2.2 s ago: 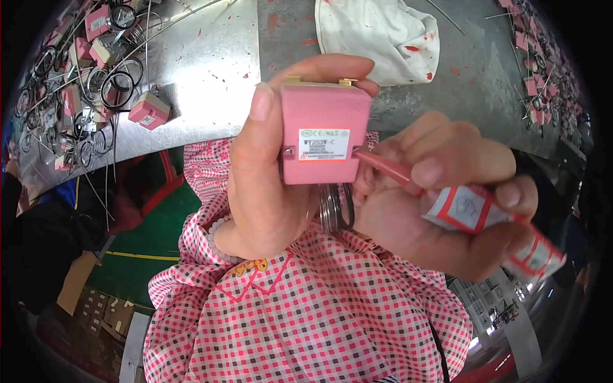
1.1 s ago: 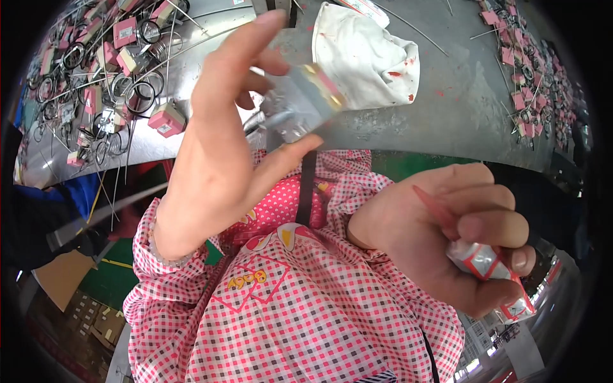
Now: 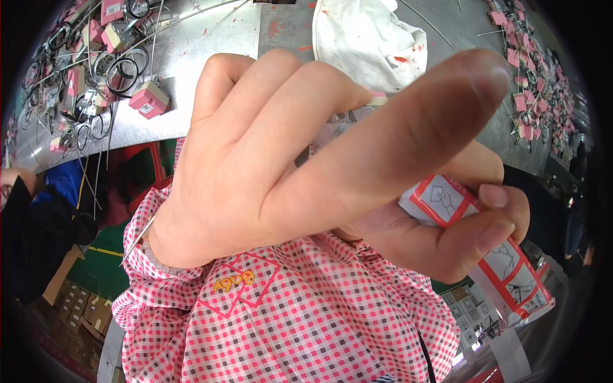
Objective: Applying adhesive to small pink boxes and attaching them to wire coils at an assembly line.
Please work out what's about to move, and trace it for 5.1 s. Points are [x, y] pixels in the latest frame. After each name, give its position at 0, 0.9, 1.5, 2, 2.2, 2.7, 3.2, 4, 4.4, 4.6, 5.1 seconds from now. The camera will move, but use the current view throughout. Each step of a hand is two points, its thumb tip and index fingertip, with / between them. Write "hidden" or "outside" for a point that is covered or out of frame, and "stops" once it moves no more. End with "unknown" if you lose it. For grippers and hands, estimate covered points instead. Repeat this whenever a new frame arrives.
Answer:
red and white adhesive tube: [474, 239] [477, 226] [476, 217] [474, 216] [475, 199] [507, 127] [523, 190] [522, 277] [522, 258] [513, 213] [500, 215]
pink box with wire coil: [350, 124] [335, 113] [333, 110] [368, 128] [354, 124] [102, 9] hidden hidden hidden hidden hidden
left hand: [307, 150]/outside [319, 145]/[406, 1] [306, 143]/[382, 10] [303, 141]/[382, 22] [298, 135]/[371, 16] unknown
right hand: [476, 264]/[494, 191] [488, 249]/[488, 176] [489, 220]/[489, 165] [505, 224]/[504, 163] [501, 214]/[497, 138] [528, 124]/[514, 91] [536, 318]/[536, 303] [533, 311]/[523, 295] [529, 285]/[532, 264] [526, 221]/[533, 197] [525, 224]/[523, 195]

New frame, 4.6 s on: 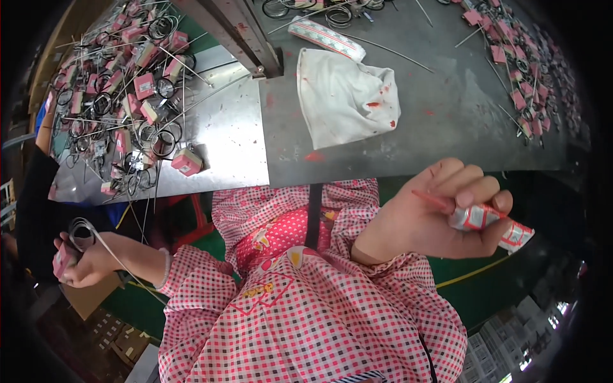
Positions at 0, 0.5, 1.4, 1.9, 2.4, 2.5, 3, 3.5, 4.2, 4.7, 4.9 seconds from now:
red and white adhesive tube: [486, 222] [435, 226] [390, 229] [350, 215] [348, 246] [368, 257] [380, 261] [397, 262] [379, 241] [379, 230] [383, 227]
pink box with wire coil: [65, 260] [259, 180] [280, 197] [280, 197] [283, 190] [283, 189] [281, 181] [283, 177] [303, 196] [299, 188] [300, 185]
left hand: [64, 267]/[59, 249] [198, 155]/[271, 128] [210, 169]/[311, 144] [203, 167]/[310, 143] [215, 161]/[316, 141] [216, 160]/[318, 141] [228, 152]/[312, 137] [302, 196]/[243, 118] [300, 198]/[278, 137] [301, 201]/[275, 128] [303, 200]/[273, 123]
right hand: [508, 226]/[501, 200] [476, 230]/[442, 203] [442, 231]/[383, 203] [403, 218]/[327, 196] [389, 276]/[340, 214] [419, 283]/[371, 228] [432, 293]/[395, 233] [441, 288]/[410, 234] [395, 219]/[375, 180] [395, 210]/[373, 174] [400, 206]/[378, 174]

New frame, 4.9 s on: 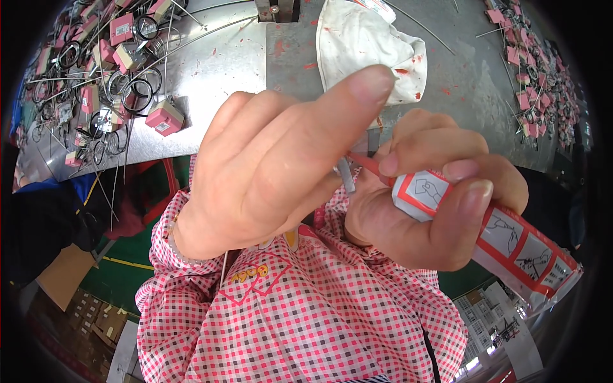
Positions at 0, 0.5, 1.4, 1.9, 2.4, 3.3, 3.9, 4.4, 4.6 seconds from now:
red and white adhesive tube: [479, 223] [479, 217] [501, 131] [482, 100] [482, 112] [486, 202] [466, 240] [467, 239] [470, 236]
pink box with wire coil: hidden hidden hidden hidden hidden [240, 191] [281, 203] stops
right hand: [497, 200]/[484, 158] [494, 196]/[480, 157] [505, 107]/[486, 88] [475, 78]/[463, 71] [480, 93]/[469, 90] [498, 187]/[479, 169] [498, 235]/[452, 232] [503, 237]/[453, 223] [500, 235]/[451, 218]

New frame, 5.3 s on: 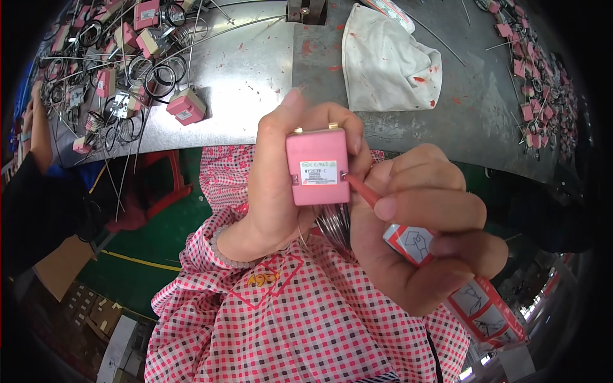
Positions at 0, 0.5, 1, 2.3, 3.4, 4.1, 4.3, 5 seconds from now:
red and white adhesive tube: [445, 278] [473, 254] [521, 263] [475, 244] [480, 232] [525, 189] [577, 183] [501, 69]
pink box with wire coil: [318, 168] [312, 154] [335, 112] [391, 124] [390, 126] [68, 33] hidden hidden
left hand: [288, 83]/[349, 144] [251, 93]/[335, 121] [306, 137]/[318, 71] [338, 134]/[371, 102] [335, 139]/[366, 99] unknown
right hand: [467, 290]/[443, 236] [504, 268]/[488, 228] [545, 271]/[534, 247] [509, 239]/[485, 188] [498, 223]/[472, 182] [541, 175]/[520, 148] [583, 158]/[565, 136] [488, 37]/[487, 42]

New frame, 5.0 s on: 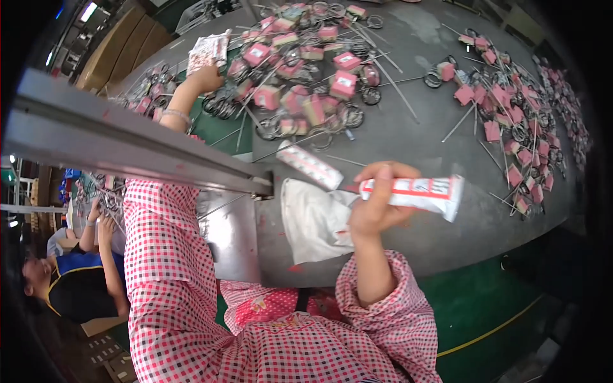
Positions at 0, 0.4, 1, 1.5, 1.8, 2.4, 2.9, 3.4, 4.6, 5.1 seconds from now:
red and white adhesive tube: [407, 192] [376, 162] [403, 161] [382, 277] [297, 346] [271, 347] [255, 340] [261, 366] [272, 333] [264, 325]
pink box with wire coil: hidden hidden hidden [168, 270] [239, 299] [243, 298] [241, 299] [241, 294] [258, 293] [256, 294]
left hand: [218, 77]/[215, 75] [195, 79]/[191, 78] [82, 79]/[91, 60] [139, 278]/[170, 256] [198, 281]/[244, 274] [201, 274]/[254, 274] [196, 276]/[248, 274] [204, 271]/[250, 273] [257, 299]/[248, 281] [256, 298]/[247, 281]
right hand: [383, 167]/[388, 170] [356, 149]/[358, 160] [376, 144]/[374, 149] [383, 253]/[368, 254] [309, 337]/[285, 329] [270, 341]/[270, 322] [243, 326]/[255, 311] [269, 368]/[257, 346] [253, 313]/[263, 299] [242, 302]/[253, 290]

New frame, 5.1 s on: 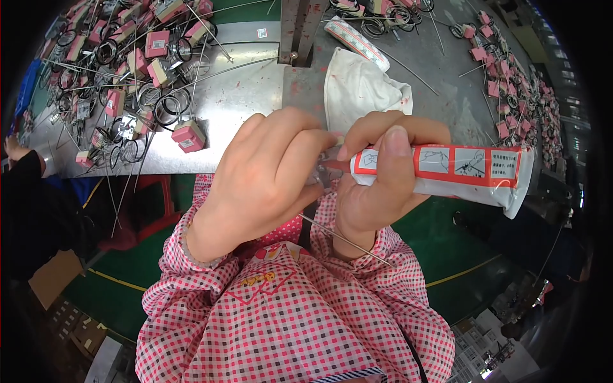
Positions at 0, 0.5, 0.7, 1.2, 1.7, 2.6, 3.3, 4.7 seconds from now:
red and white adhesive tube: [436, 170] [436, 178] [436, 177] [438, 177] [432, 157] [451, 121] [451, 121] [458, 166]
pink box with wire coil: [326, 165] [326, 165] [326, 165] [327, 161] [318, 153] hidden hidden hidden
pink box with wire coil: hidden hidden hidden hidden hidden outside outside [332, 207]
left hand: [308, 180]/[328, 138] [309, 181]/[324, 141] [309, 179]/[328, 139] [309, 177]/[322, 138] [305, 171]/[318, 129] unknown
right hand: [401, 135]/[394, 127] [399, 142]/[399, 128] [401, 144]/[401, 127] [406, 141]/[401, 128] [404, 128]/[396, 118] [452, 110]/[441, 113] [451, 111]/[441, 114] [463, 144]/[444, 147]

